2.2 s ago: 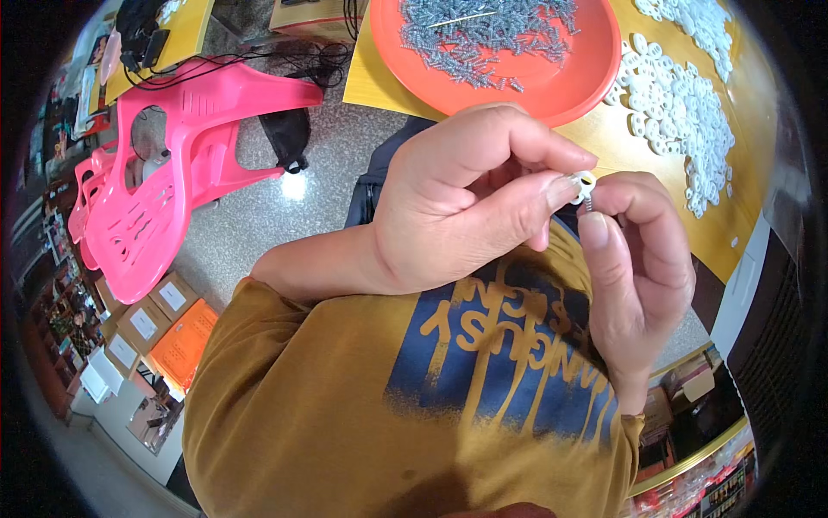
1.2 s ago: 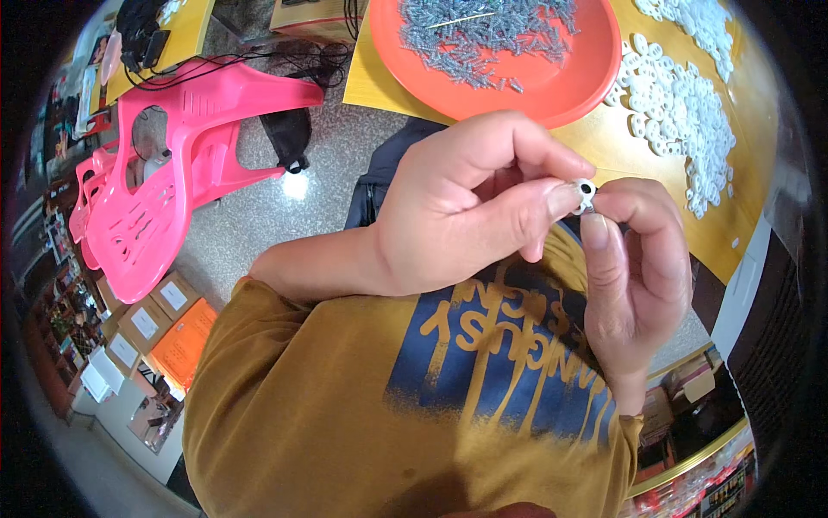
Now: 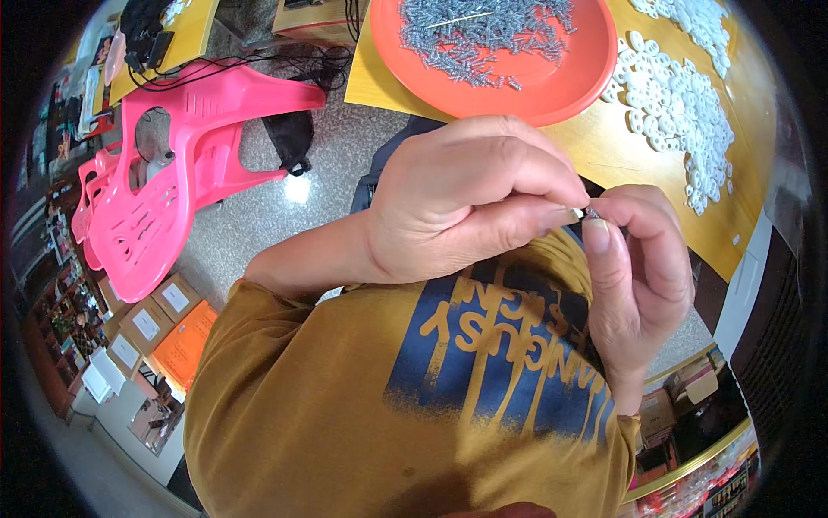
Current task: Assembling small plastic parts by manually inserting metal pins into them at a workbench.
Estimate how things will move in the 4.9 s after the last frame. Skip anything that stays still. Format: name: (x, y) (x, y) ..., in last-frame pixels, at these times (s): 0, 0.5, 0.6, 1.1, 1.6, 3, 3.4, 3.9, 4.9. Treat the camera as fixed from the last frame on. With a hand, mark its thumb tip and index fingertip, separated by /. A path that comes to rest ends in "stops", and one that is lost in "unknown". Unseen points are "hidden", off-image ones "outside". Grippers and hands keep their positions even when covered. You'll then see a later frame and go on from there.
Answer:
small white plastic insert with holes: (578, 212) (571, 200) (573, 199) (572, 197) (576, 194) (582, 203) (594, 198) (608, 193) (595, 170)
small metal spring: (590, 214) (583, 211) (583, 209) (577, 208) hidden (593, 214) (606, 212) (620, 210) (609, 180)
left hand: (550, 214)/(580, 201) (551, 187)/(575, 167) (553, 187)/(577, 166) (544, 195)/(569, 170) (551, 196)/(574, 181) (564, 199)/(575, 175) (572, 201)/(589, 182) (579, 203)/(608, 164) (584, 175)/(592, 153)
right hand: (582, 221)/(600, 211) (578, 221)/(594, 211) (578, 219)/(597, 210) (577, 216)/(598, 202) (578, 214)/(596, 204) (595, 223)/(598, 209) (587, 212)/(599, 208) (626, 221)/(623, 200) (633, 187)/(634, 176)

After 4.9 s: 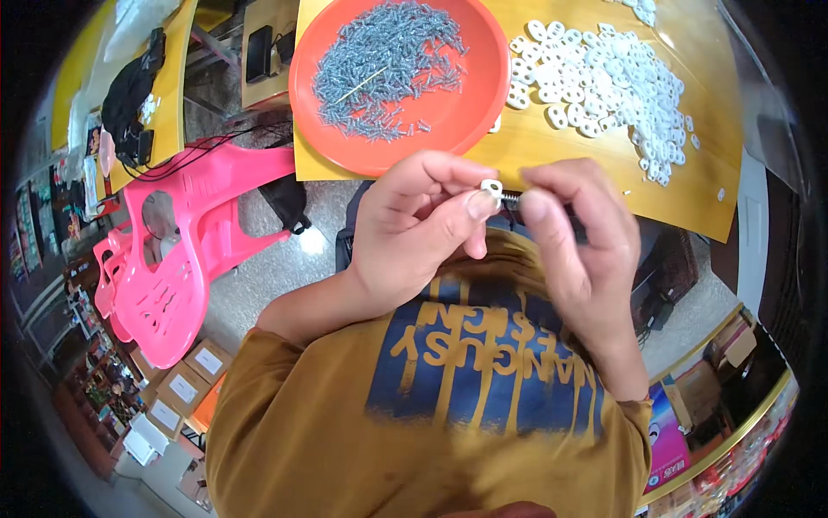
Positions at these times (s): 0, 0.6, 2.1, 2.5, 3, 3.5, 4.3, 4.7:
small white plastic insert with holes: (492, 193) (461, 192) (583, 268) (588, 243) (592, 240) (585, 236) (589, 246) (586, 248)
small metal spring: (510, 197) (480, 195) (601, 279) (607, 253) (608, 250) (599, 243) hidden hidden
white oval plastic housing: hidden (555, 111) (626, 272) (619, 247) (619, 238) (617, 241) (610, 241) (606, 240)
left hand: (479, 202)/(486, 177) (448, 200)/(456, 181) (569, 276)/(587, 242) (578, 250)/(591, 222) (580, 250)/(592, 217) (575, 244)/(585, 216) (576, 262)/(594, 223) (574, 269)/(589, 220)
right hand: (539, 194)/(539, 182) (568, 122)/(573, 113) (638, 280)/(622, 224) (634, 272)/(628, 231) (607, 261)/(630, 240) (598, 255)/(630, 251) (610, 268)/(631, 233) (613, 268)/(631, 234)

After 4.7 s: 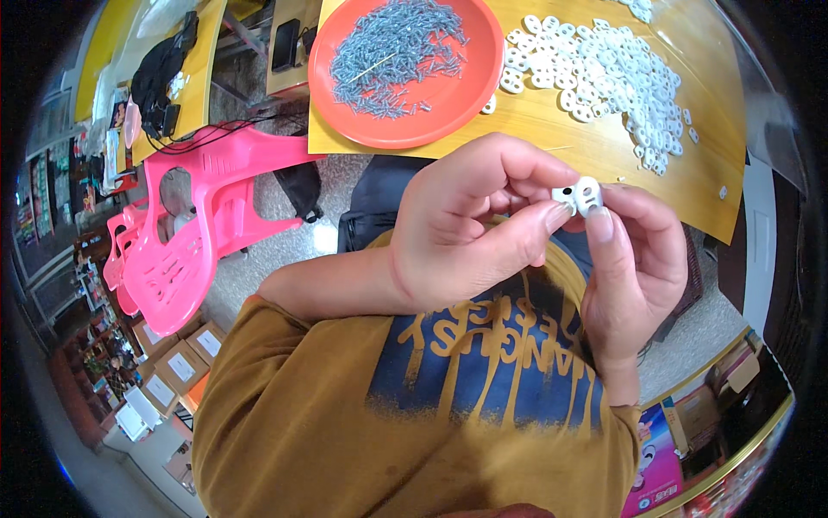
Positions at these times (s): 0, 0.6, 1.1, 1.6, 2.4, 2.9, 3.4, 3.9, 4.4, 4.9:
small white plastic insert with holes: (564, 198) (563, 199) (567, 217) (573, 224) (566, 225) (572, 234) (578, 236) (581, 230) (590, 234) (593, 235)
white oval plastic housing: (587, 196) (584, 196) (582, 207) (588, 215) (577, 217) (581, 221) (584, 224) (587, 225) (598, 225) (599, 224)
left hand: (553, 220)/(566, 171) (549, 221)/(562, 169) (548, 229)/(576, 173) (553, 229)/(583, 178) (546, 230)/(580, 192) (548, 242)/(584, 191) (550, 241)/(580, 195) (554, 239)/(585, 203) (559, 245)/(586, 202) (571, 260)/(595, 199)
right hand: (596, 224)/(612, 190) (590, 222)/(606, 195) (585, 234)/(600, 203) (572, 252)/(600, 208) (559, 250)/(587, 208) (555, 260)/(593, 210) (564, 256)/(597, 210) (574, 249)/(597, 216) (604, 266)/(603, 200) (613, 268)/(611, 201)

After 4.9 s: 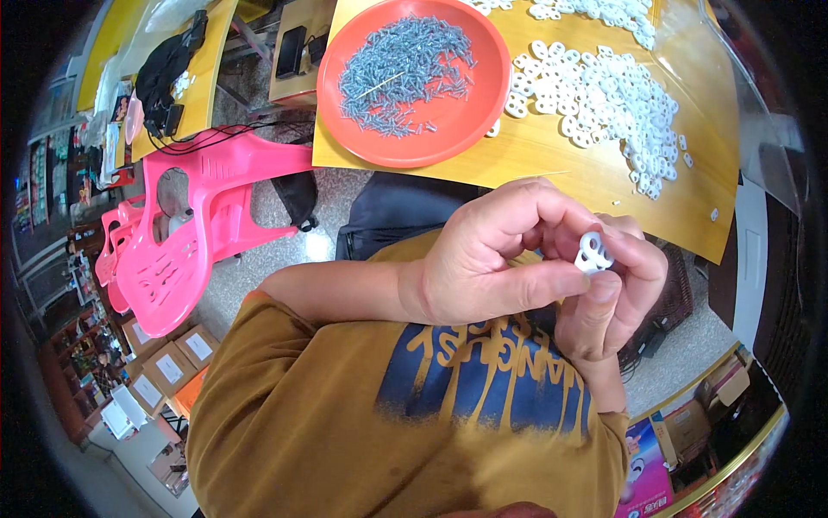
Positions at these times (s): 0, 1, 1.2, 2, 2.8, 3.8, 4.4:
small white plastic insert with holes: (688, 161) (688, 161) (688, 161) (688, 161) (688, 161) (688, 161) (731, 165)
red-orange bowl of metal springs: (413, 82) (413, 82) (413, 82) (413, 82) (401, 52) stops
left hand: (567, 282)/(592, 226) (564, 273)/(590, 235) (571, 261)/(597, 221) outside (436, 126)/(444, 81) (557, 190)/(579, 135) (560, 179)/(594, 149)
right hand: (606, 291)/(607, 229) (604, 279)/(599, 239) (602, 274)/(604, 226) (574, 248)/(575, 245) (631, 168)/(675, 151) (686, 171)/(709, 162) (683, 183)/(691, 175)

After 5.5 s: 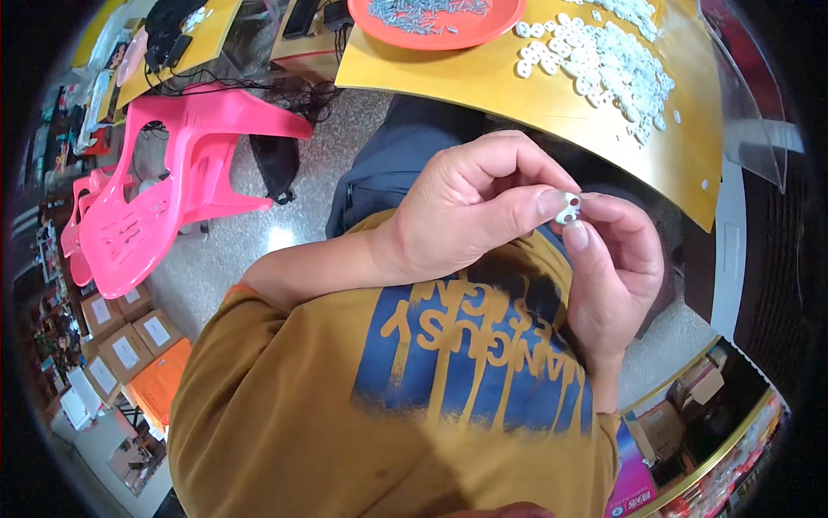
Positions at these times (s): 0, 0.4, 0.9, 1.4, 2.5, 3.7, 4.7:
small white plastic insert with holes: (568, 208) (541, 191) (405, 82) (398, 63) (433, 89) hidden hidden
left hand: (548, 200)/(566, 195) (517, 199)/(531, 188) (394, 82)/(400, 81) (387, 65)/(395, 62) (417, 86)/(426, 91) (459, 22)/(459, 9) (460, 18)/(461, 19)
right hand: (575, 233)/(587, 201) (542, 211)/(560, 183) (512, 13)/(511, 6) (499, 15)/(505, 11) outside outside (483, 8)/outside

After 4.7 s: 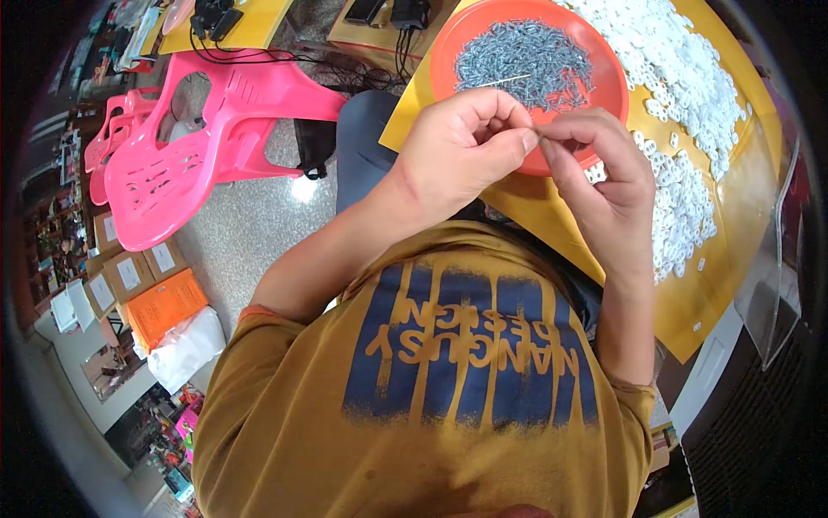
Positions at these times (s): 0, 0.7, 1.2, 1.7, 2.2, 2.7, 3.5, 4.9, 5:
small metal spring: (537, 135) (544, 113) (553, 134) (591, 212) (582, 221) (587, 231) (582, 224) stops
left hand: (530, 139)/(531, 138) (534, 115)/(533, 113) (541, 134)/(541, 130) (551, 184)/(573, 157) (549, 233)/(566, 210) (549, 235)/(571, 208) (551, 225)/(566, 195) (543, 237)/(563, 200) (543, 240)/(563, 204)
right hand: (558, 144)/(556, 130) (554, 122)/(559, 108) (564, 144)/(549, 136) (605, 211)/(589, 203) (598, 222)/(587, 213) (598, 235)/(590, 218) (595, 229)/(585, 215) (576, 235)/(577, 223) (577, 234)/(579, 223)

